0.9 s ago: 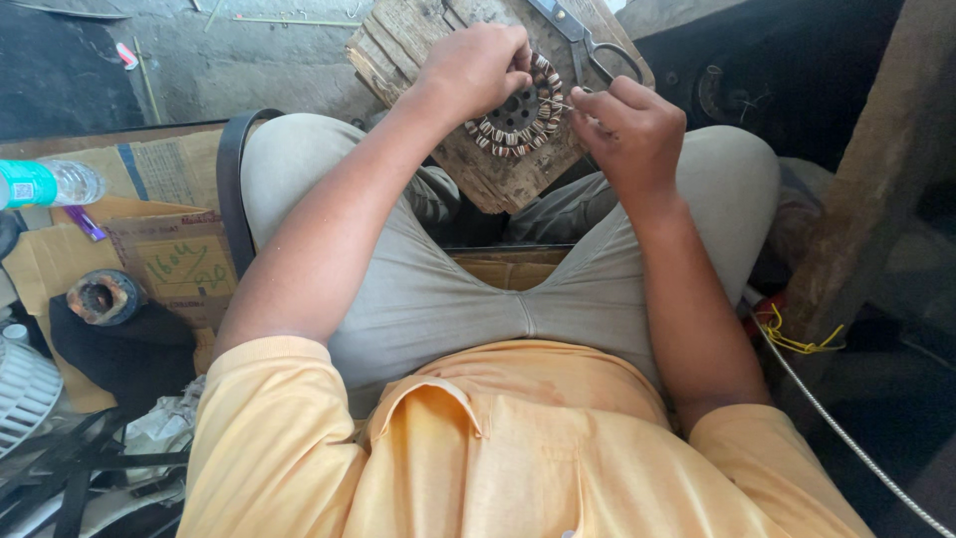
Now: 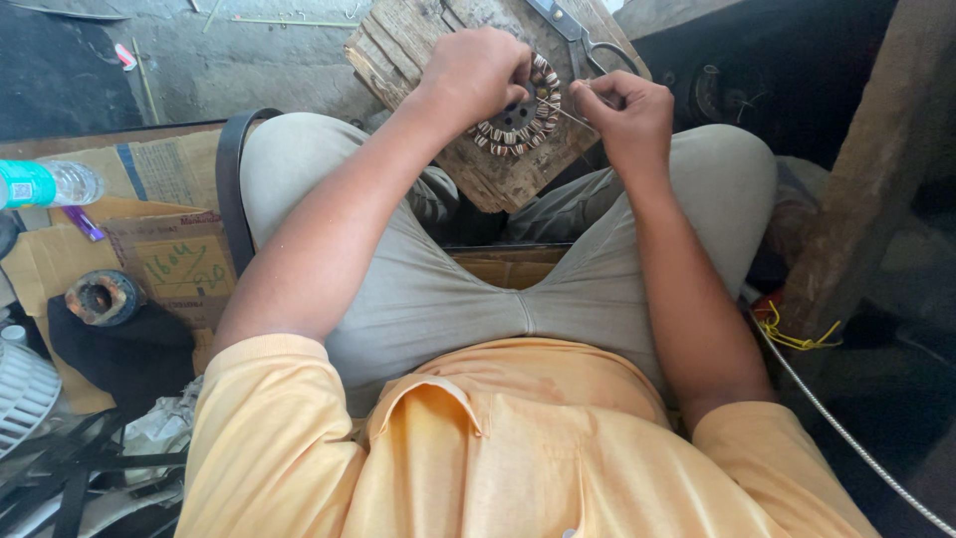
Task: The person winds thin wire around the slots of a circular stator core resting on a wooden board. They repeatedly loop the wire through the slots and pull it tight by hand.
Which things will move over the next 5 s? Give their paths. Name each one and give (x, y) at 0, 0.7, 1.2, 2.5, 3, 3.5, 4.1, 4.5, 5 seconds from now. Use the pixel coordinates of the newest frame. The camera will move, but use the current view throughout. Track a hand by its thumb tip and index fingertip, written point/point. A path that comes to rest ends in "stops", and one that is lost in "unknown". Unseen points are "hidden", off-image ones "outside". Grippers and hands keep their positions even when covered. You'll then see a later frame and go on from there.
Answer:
thin pale winding wire: (568, 115) (526, 99) (502, 98) (580, 98) (594, 94) (590, 84) (582, 101) (570, 114) (570, 112)
left hand: (522, 95)/(516, 78) (464, 102)/(454, 93) (406, 96)/(408, 97) (551, 33)/(544, 33) (536, 104)/(534, 81) (540, 92)/(537, 81) (532, 156)/(537, 45) (532, 137)/(544, 41) (522, 88)/(529, 56)
right hand: (577, 86)/(582, 97) (577, 85)/(576, 67) (558, 96)/(553, 82) (600, 55)/(609, 43) (662, 37)/(662, 38) (660, 35)/(662, 38) (610, 52)/(624, 61) (586, 85)/(605, 89) (580, 97)/(598, 102)

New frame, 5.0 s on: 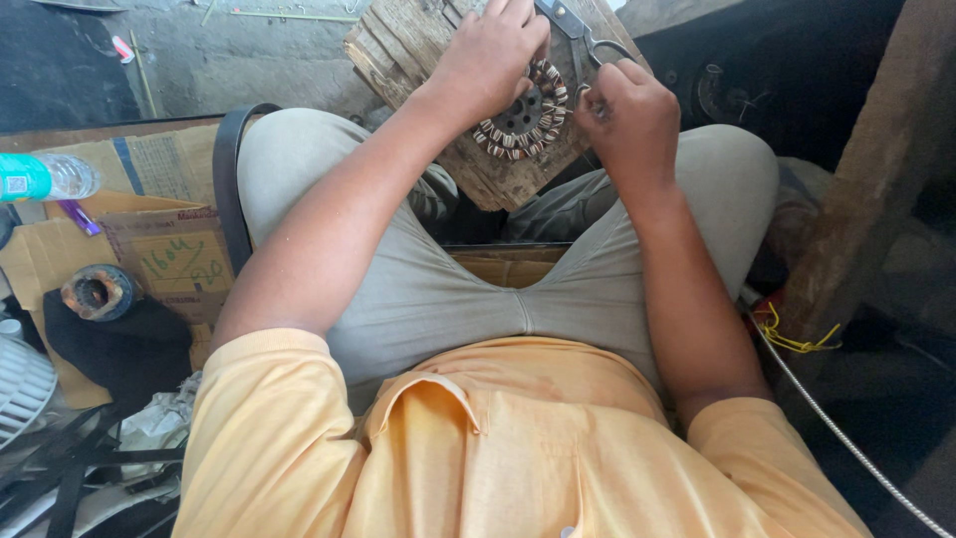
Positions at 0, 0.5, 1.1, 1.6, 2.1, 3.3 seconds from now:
left hand: (525, 85)/(533, 52) (529, 87)/(536, 73) (528, 88)/(536, 73) (532, 101)/(527, 78) (504, 148)/(499, 134) (524, 30)/(513, 37)
right hand: (583, 95)/(602, 99) (579, 100)/(599, 107) (579, 102)/(600, 109) (570, 99)/(588, 95) (572, 81)/(571, 75) (589, 65)/(584, 54)

